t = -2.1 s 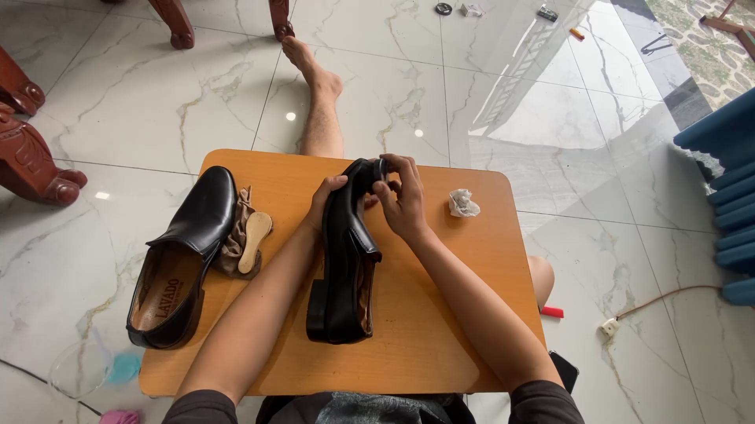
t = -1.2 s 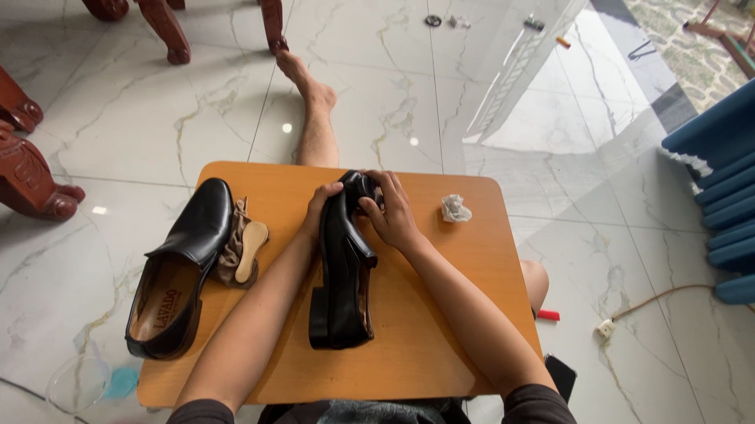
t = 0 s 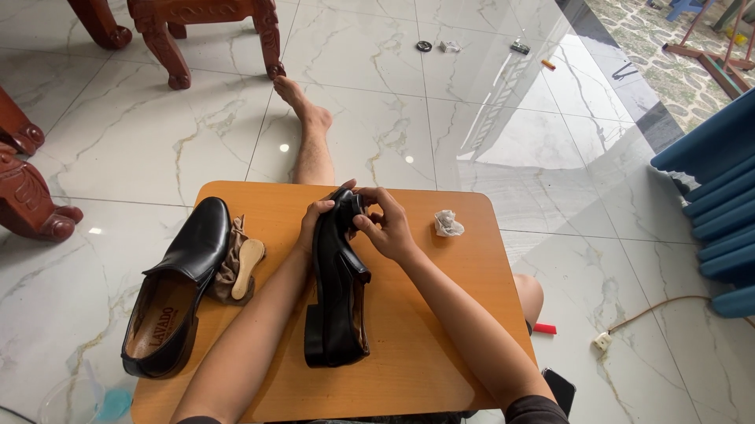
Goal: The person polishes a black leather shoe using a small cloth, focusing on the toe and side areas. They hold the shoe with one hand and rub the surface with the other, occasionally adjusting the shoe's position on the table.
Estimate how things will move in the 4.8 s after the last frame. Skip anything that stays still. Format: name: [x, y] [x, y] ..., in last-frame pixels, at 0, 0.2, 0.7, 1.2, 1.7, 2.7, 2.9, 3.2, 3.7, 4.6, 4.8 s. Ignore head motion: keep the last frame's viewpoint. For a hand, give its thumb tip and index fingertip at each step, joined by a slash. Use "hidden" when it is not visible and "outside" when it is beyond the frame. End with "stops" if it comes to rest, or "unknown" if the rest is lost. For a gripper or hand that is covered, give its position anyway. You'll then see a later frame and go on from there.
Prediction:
black leather loafer: [336, 280] [335, 282] [332, 279] [332, 279] [334, 277] [326, 277] [327, 275] [327, 275] [338, 272] [323, 276] [328, 262]
small round black polishing sponge: [353, 206] [356, 208] [351, 218] [352, 223] [355, 218] [344, 220] [344, 221] [344, 214] [347, 209] [365, 218] [352, 216]
left hand: [329, 202]/[352, 181] [329, 203]/[351, 182] [325, 203]/[338, 183] [322, 200]/[332, 187] [323, 200]/[334, 188] [313, 201]/[326, 186] [314, 200]/[327, 186] [314, 201]/[327, 186] [318, 199]/[325, 188] [339, 222]/[355, 210] [326, 204]/[342, 183]
right hand: [354, 215]/[357, 194] [353, 218]/[358, 193] [337, 232]/[345, 198] [339, 236]/[348, 204] [345, 229]/[351, 202] [340, 230]/[344, 204] [339, 232]/[342, 204] [341, 225]/[344, 198] [347, 220]/[347, 194] [364, 208]/[379, 221] [341, 227]/[360, 225]

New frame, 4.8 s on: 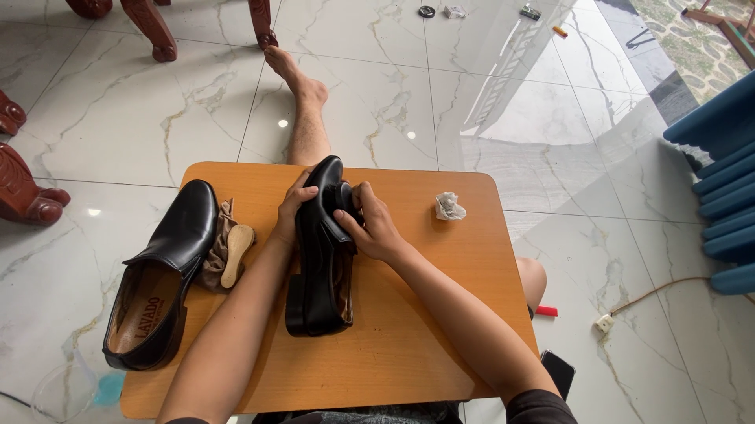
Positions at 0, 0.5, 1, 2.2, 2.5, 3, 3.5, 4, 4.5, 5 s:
black leather loafer: [322, 249] [315, 240] [311, 238] [320, 220] [318, 217] [322, 222] [323, 228] [320, 239] [318, 247] [321, 256]
small round black polishing sponge: [347, 200] [339, 203] [337, 205] [352, 202] [351, 201] [351, 196] [366, 185] [359, 188] [367, 182] [367, 188]
left hand: [320, 187]/[337, 164] [302, 182]/[318, 159] [295, 181]/[314, 161] [305, 190]/[319, 168] [299, 188]/[317, 171] [308, 191]/[320, 180] [320, 197]/[333, 181] [323, 201]/[339, 177] [320, 211]/[340, 163] [325, 190]/[343, 189]
right hand: [335, 212]/[356, 209] [341, 200]/[343, 187] [343, 205]/[339, 185] [349, 199]/[356, 185] [349, 195]/[353, 185] [351, 194]/[354, 178] [365, 182]/[373, 169] [350, 192]/[360, 161] [368, 186]/[372, 163] [371, 188]/[372, 167]

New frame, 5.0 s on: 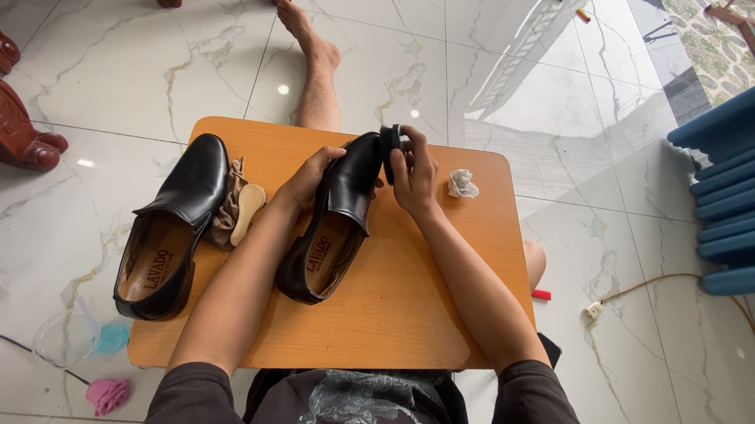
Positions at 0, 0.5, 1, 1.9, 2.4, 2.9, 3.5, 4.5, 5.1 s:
black leather loafer: [335, 218] [351, 233] [361, 230] [357, 225] [356, 223] [352, 223] [351, 224] [327, 215] [327, 216]
small round black polishing sponge: [390, 151] [379, 151] [387, 157] [380, 170] [383, 166] [379, 182] [381, 177] [350, 223] [356, 189]
left hand: [345, 149]/[363, 150] [360, 159]/[373, 155] [366, 155]/[371, 134] [364, 145]/[369, 128] [364, 147]/[368, 129] [364, 148]/[370, 130] [364, 149]/[370, 131] [348, 138]/[351, 123] [350, 140]/[355, 125]
right hand: [396, 151]/[398, 129] [373, 162]/[377, 123] [406, 145]/[386, 147] [390, 158]/[380, 174] [392, 158]/[390, 167] [375, 182]/[380, 184] [384, 174]/[383, 173] [337, 237]/[356, 204] [352, 189]/[354, 163]

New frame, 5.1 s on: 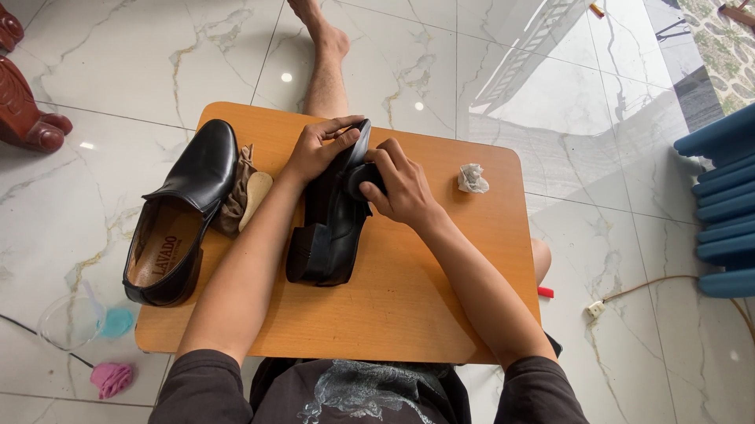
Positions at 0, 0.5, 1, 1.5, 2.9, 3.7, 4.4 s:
small round black polishing sponge: [365, 183] [321, 254] [312, 293] [315, 276] [326, 254] [341, 238] [372, 192]
left hand: [360, 132]/[364, 117] [355, 132]/[367, 118] [358, 139]/[372, 118] [360, 142]/[372, 124] [359, 141]/[375, 120] [354, 152]/[374, 124] [355, 154]/[372, 124]
right hand: [361, 181]/[364, 156] [299, 276]/[296, 226] [296, 317]/[300, 271] [295, 296]/[301, 253] [308, 269]/[319, 231] [320, 253]/[329, 219] [354, 193]/[369, 169]

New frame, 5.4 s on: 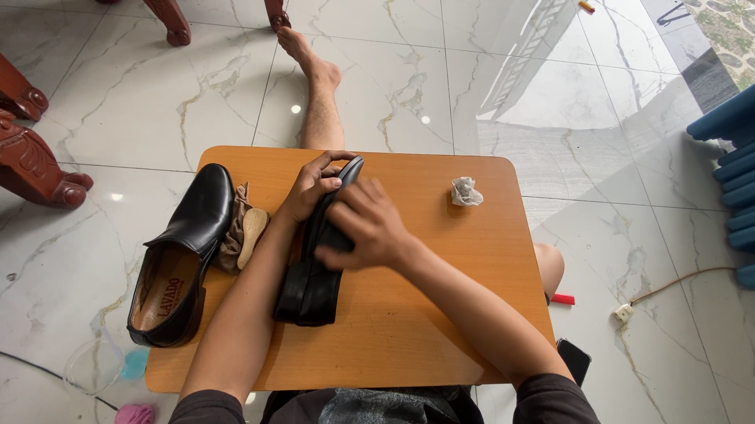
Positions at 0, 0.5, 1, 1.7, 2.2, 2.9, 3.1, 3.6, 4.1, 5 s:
black leather loafer: [319, 244] [317, 241] [318, 246] [328, 258] [321, 262] [317, 246] [317, 241] [317, 246] [316, 242] [316, 237]
small round black polishing sponge: [336, 236] [330, 245] [322, 272] [350, 204] [340, 211] [359, 170] [351, 188] [366, 163] [363, 170] [361, 173]
left hand: [338, 182]/[354, 155] [338, 179]/[355, 152] [341, 183]/[359, 155] [351, 181]/[373, 169] [348, 180]/[368, 178] [336, 161]/[353, 154] [324, 154]/[330, 162] [332, 166]/[335, 180] [326, 169]/[339, 171] [325, 163]/[332, 170]
right hand: [310, 245]/[329, 215] [305, 257]/[324, 226] [297, 286]/[314, 252] [319, 210]/[355, 195] [311, 218]/[337, 196] [349, 178]/[374, 177] [337, 201]/[365, 196] [360, 178]/[375, 149] [356, 182]/[369, 151] [354, 177]/[364, 155]

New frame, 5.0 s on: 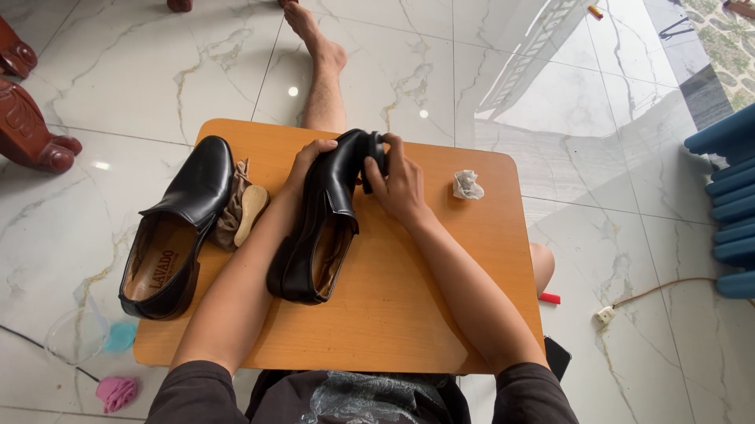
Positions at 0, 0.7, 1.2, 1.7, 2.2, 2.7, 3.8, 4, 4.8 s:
black leather loafer: [322, 218] [321, 219] [322, 218] [322, 218] [322, 220] [323, 217] [328, 228] [329, 222] [343, 203]
left hand: [338, 144]/[344, 152] [333, 148]/[340, 145] [326, 145]/[334, 140] [328, 144]/[338, 136] [326, 140]/[335, 133] [323, 143]/[332, 138] [342, 150]/[347, 154] [353, 165]/[358, 160] [333, 140]/[336, 127]
right hand: [368, 160]/[380, 139] [359, 166]/[376, 142] [366, 164]/[381, 146] [364, 166]/[381, 143] [361, 173]/[377, 143] [366, 171]/[380, 133] [353, 180]/[361, 139] [366, 161]/[376, 132] [370, 174]/[383, 164]

